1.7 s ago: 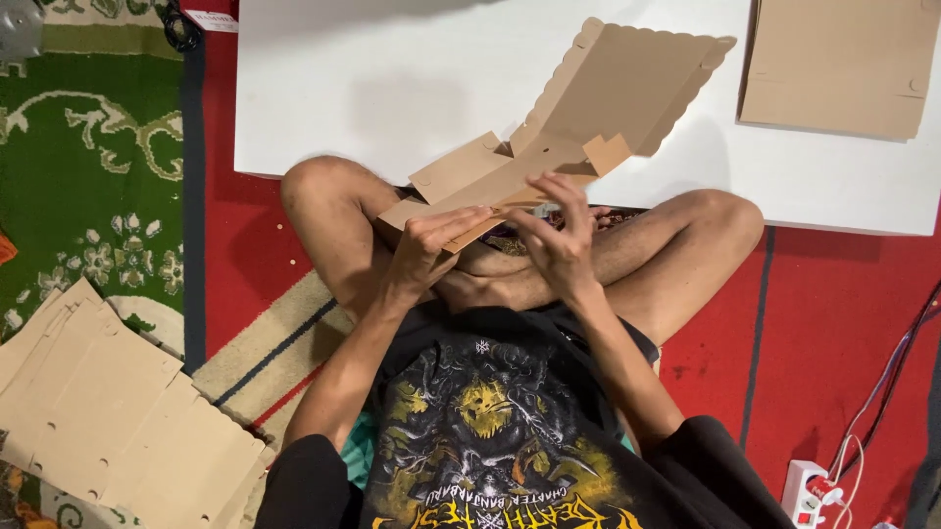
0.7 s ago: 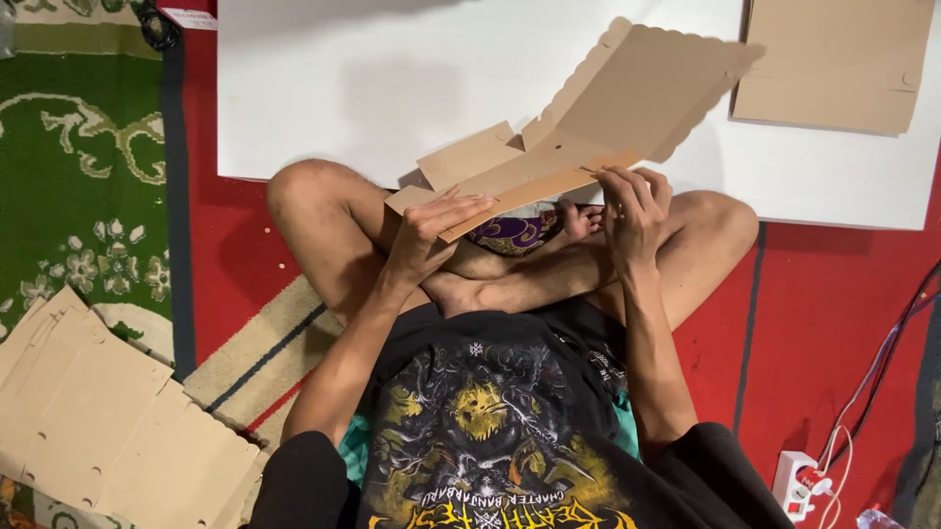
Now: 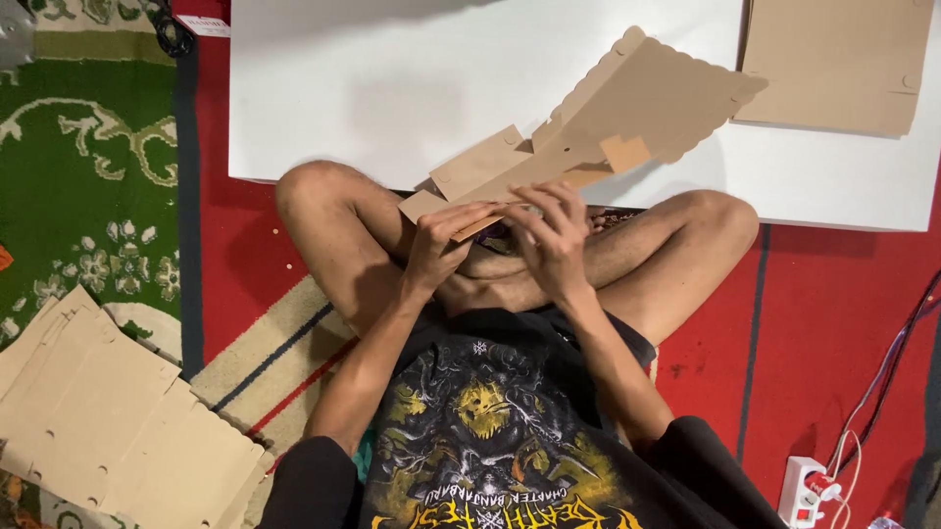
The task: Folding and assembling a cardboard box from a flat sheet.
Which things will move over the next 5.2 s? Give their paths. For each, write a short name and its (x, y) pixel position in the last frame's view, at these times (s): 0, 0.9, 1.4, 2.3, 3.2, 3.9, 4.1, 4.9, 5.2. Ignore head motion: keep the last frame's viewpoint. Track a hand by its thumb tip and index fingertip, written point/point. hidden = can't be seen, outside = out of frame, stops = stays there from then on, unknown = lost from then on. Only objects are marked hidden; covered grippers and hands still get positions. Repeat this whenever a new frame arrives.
brown cardboard box blank with scalloped lid: (573, 144) (552, 160) (549, 156) (556, 145) (538, 154) (529, 160) (520, 158) (512, 185) (529, 168)
left hand: (479, 221)/(498, 208) (452, 217)/(478, 208) (455, 220)/(482, 212) (462, 220)/(490, 211) (432, 218)/(456, 208) (433, 219)/(456, 211) (426, 219)/(454, 204) (422, 236)/(460, 218) (451, 239)/(487, 209)
right hand: (510, 210)/(502, 205) (593, 198)/(583, 199) (614, 187)/(605, 194) (501, 217)/(497, 210) (606, 173)/(602, 169) (553, 193)/(543, 186) (564, 188)/(555, 180) (569, 197)/(575, 176) (498, 213)/(488, 208)

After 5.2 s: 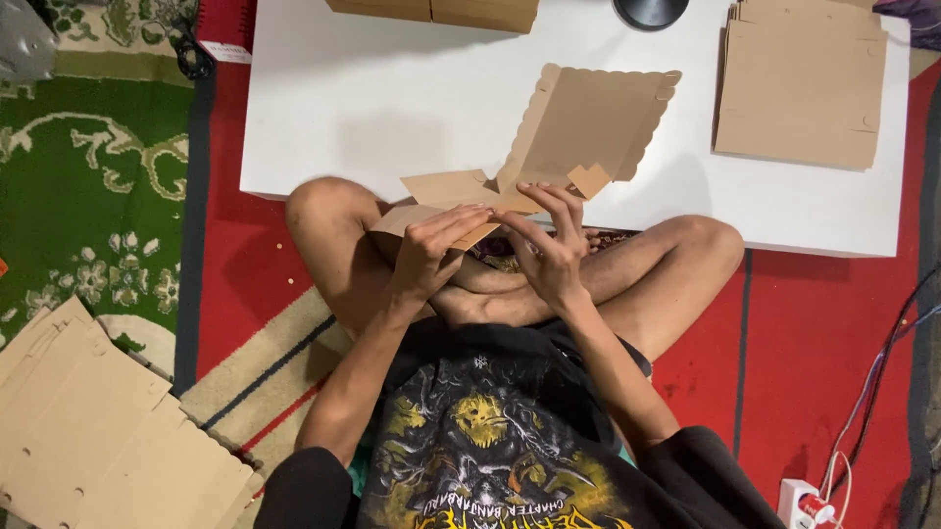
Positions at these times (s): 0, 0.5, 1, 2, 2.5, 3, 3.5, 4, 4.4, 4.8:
brown cardboard box blank with scalloped lid: (538, 176) (528, 172) (525, 171) (546, 179) (544, 190) (559, 191) (552, 153) (554, 141) (543, 153) (545, 150)
left hand: (464, 241)/(500, 212) (445, 225)/(471, 216) (443, 227)/(467, 219) (458, 236)/(489, 220) (443, 251)/(483, 233) (470, 238)/(493, 225) (455, 219)/(483, 199) (467, 208)/(479, 198) (454, 215)/(463, 207) (454, 215)/(471, 203)
right hand: (507, 219)/(499, 213) (565, 205)/(554, 195) (568, 210)/(565, 193) (503, 221)/(493, 217) (579, 218)/(569, 209) (611, 208)/(598, 206) (642, 179)/(627, 174) (492, 196)/(486, 187) (555, 188)/(550, 184) (589, 180)/(574, 172)

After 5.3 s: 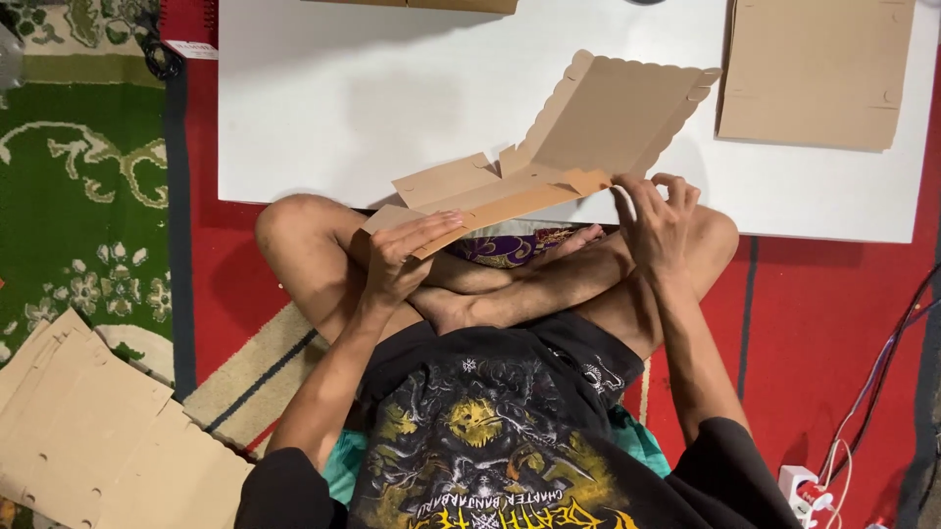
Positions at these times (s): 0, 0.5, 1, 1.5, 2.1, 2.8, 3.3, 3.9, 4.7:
brown cardboard box blank with scalloped lid: (541, 169) (542, 176) (525, 192) (531, 196) (531, 194) (538, 174) (536, 172) (541, 174) (519, 187)
left hand: (445, 232)/(467, 226) (454, 243)/(484, 234) (432, 256)/(458, 247) (431, 254)/(460, 246) (444, 240)/(458, 232) (438, 236)/(460, 223) (439, 232)/(456, 225) (456, 231)/(472, 223) (423, 241)/(437, 231)
right hand: (615, 184)/(614, 173) (499, 231)/(488, 227) (567, 209)/(560, 205) (581, 214)/(570, 209) (594, 221)/(608, 176) (570, 205)/(562, 200) (578, 218)/(580, 201) (473, 233)/(476, 224) (563, 204)/(552, 202)

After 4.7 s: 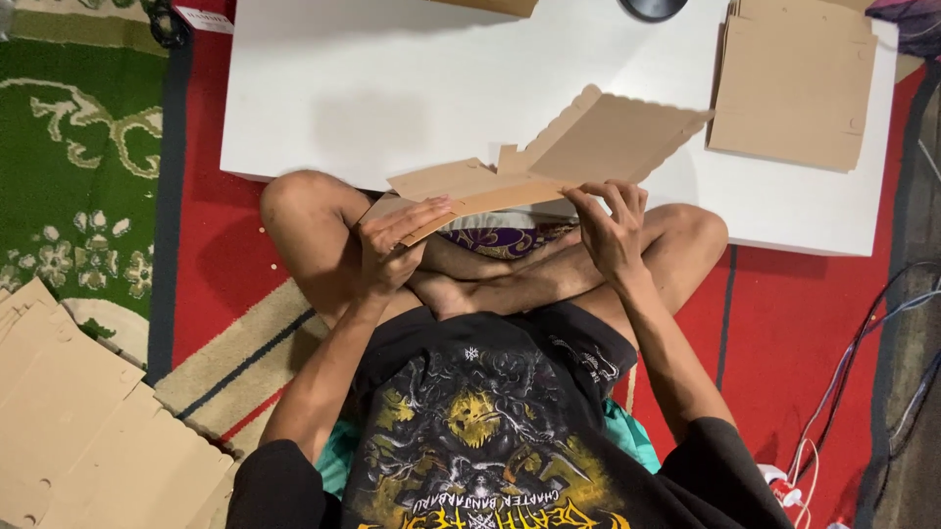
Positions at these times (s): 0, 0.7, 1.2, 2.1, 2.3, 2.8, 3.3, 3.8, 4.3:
brown cardboard box blank with scalloped lid: (537, 175) (552, 157) (535, 171) (531, 178) (545, 184) (539, 174) (542, 178) (531, 178) (516, 164)
left hand: (436, 222)/(452, 212) (461, 217)/(473, 210) (427, 224)/(446, 218) (427, 226)/(443, 221) (451, 227)/(464, 220) (434, 217)/(452, 212) (436, 221)/(451, 215) (425, 223)/(437, 214) (419, 221)/(450, 211)
right hand: (575, 196)/(565, 194) (503, 217)/(510, 199) (560, 200)/(554, 194) (605, 188)/(601, 180) (527, 218)/(526, 197) (568, 201)/(561, 198) (581, 211)/(572, 207) (564, 203)/(566, 180) (508, 210)/(500, 202)

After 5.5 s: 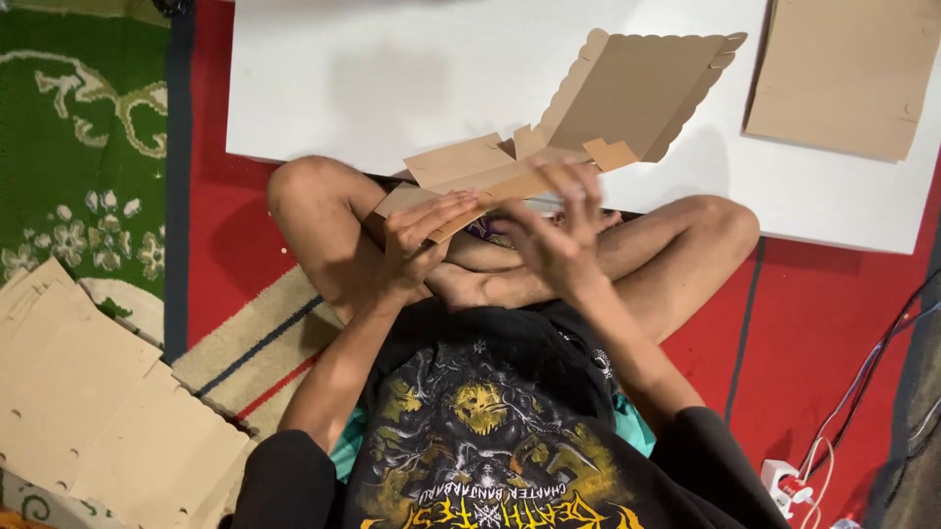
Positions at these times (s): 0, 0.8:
brown cardboard box blank with scalloped lid: (559, 147) (569, 178)
left hand: (464, 212)/(484, 205) (458, 231)/(476, 226)
right hand: (494, 212)/(501, 199) (598, 215)/(597, 198)

